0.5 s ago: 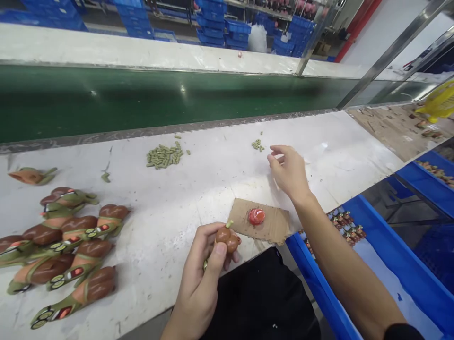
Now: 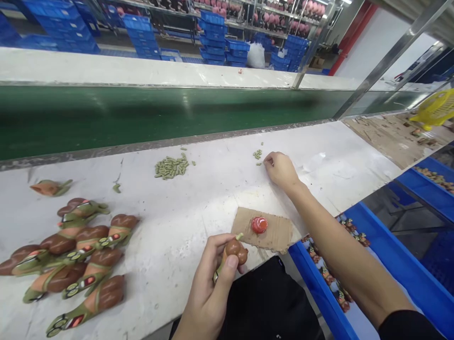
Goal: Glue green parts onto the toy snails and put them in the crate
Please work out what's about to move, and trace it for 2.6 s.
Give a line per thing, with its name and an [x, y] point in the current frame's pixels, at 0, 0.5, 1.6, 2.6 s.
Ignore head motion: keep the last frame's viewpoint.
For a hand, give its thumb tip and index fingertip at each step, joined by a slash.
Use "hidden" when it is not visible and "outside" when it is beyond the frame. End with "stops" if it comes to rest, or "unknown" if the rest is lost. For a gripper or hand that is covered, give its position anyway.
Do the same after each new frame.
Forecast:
green toy snail with brown shell: [233, 254] [229, 258] [248, 259] [261, 263]
small green plastic part: [240, 236] [230, 237] [244, 242] [257, 248]
small green plastic part: hidden [275, 199] hidden [271, 247]
left hand: [233, 248]/[233, 244] [245, 254]/[242, 249] [261, 258]/[261, 258] [270, 264]/[271, 254]
right hand: [257, 163]/[261, 161] [269, 197]/[273, 203] [271, 222]/[265, 224] [271, 247]/[269, 248]

